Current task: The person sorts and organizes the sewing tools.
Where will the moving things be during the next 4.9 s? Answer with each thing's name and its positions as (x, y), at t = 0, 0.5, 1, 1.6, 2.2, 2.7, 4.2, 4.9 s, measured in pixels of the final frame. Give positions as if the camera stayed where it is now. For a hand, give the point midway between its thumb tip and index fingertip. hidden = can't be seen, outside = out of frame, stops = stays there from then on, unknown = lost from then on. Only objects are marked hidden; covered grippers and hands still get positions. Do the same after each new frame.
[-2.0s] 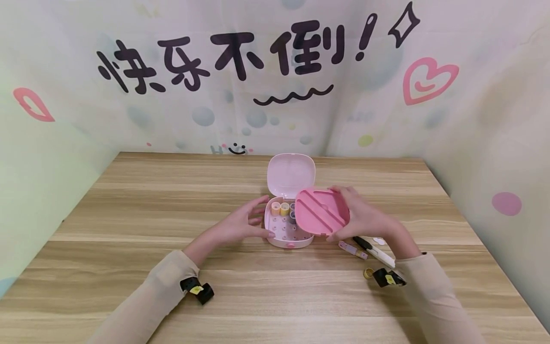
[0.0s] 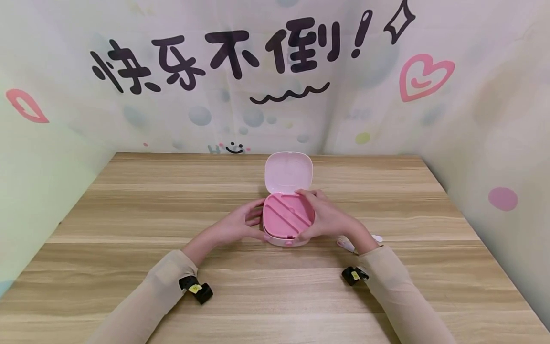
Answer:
right hand: (295, 214) (294, 215) (296, 215) (302, 212) (311, 213) (324, 216) (349, 249) (350, 249)

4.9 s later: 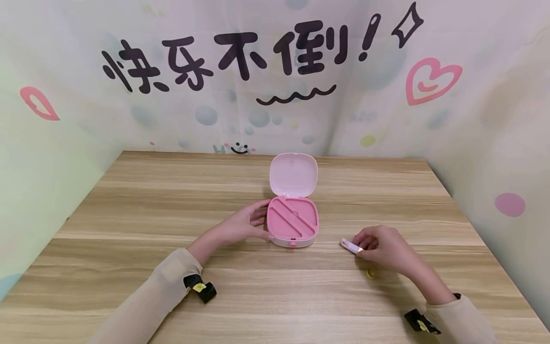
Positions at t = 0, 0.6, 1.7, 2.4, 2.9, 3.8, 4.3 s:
small white needle case: (352, 247) (349, 236) (328, 217) (308, 213) (294, 215) (278, 214) (278, 215)
right hand: (354, 251) (352, 239) (330, 220) (311, 218) (300, 219) (282, 217) (280, 217)

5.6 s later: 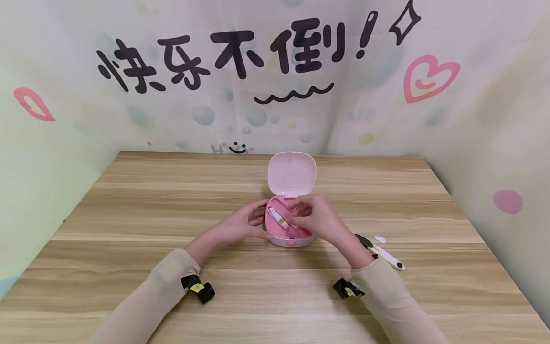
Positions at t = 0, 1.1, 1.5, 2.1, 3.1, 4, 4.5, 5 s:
right hand: (287, 215) (304, 219) (313, 222) (327, 229) (355, 251) (365, 269) (369, 274) (368, 272)

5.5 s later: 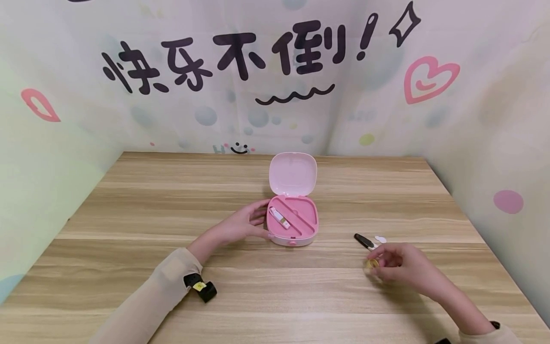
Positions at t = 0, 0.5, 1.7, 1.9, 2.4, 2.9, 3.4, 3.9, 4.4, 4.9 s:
gold thimble ring: (371, 265) (366, 257) (348, 239) (344, 236) (331, 230) (318, 224) (306, 220) (294, 220) (284, 219) (280, 221)
right hand: (368, 266) (362, 258) (345, 241) (340, 238) (327, 232) (315, 226) (304, 223) (291, 223) (282, 223) (278, 223)

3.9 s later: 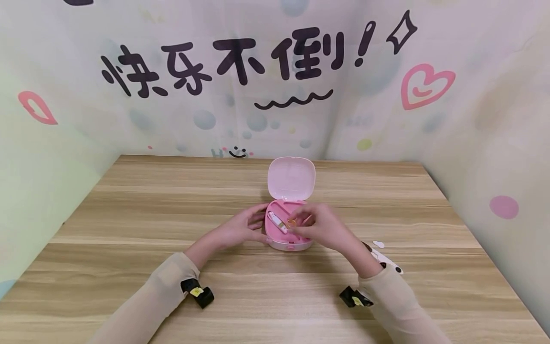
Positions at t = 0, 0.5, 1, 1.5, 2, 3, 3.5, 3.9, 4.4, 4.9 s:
gold thimble ring: (292, 224) (282, 223) (278, 224) (276, 228) stops
right hand: (290, 227) (281, 227) (276, 227) (274, 230) (273, 229) (289, 226) (299, 230) (313, 235) (336, 241) (355, 246)

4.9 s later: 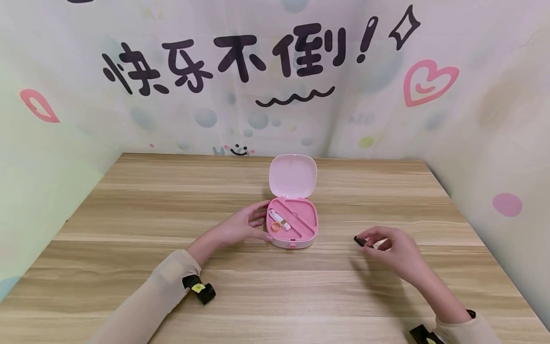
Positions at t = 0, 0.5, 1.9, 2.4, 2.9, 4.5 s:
white thread snips with black cap: (368, 247) (368, 247) (377, 254) (376, 253) (373, 249) (344, 225)
right hand: (357, 244) (368, 248) (377, 256) (375, 256) (373, 252) (343, 228)

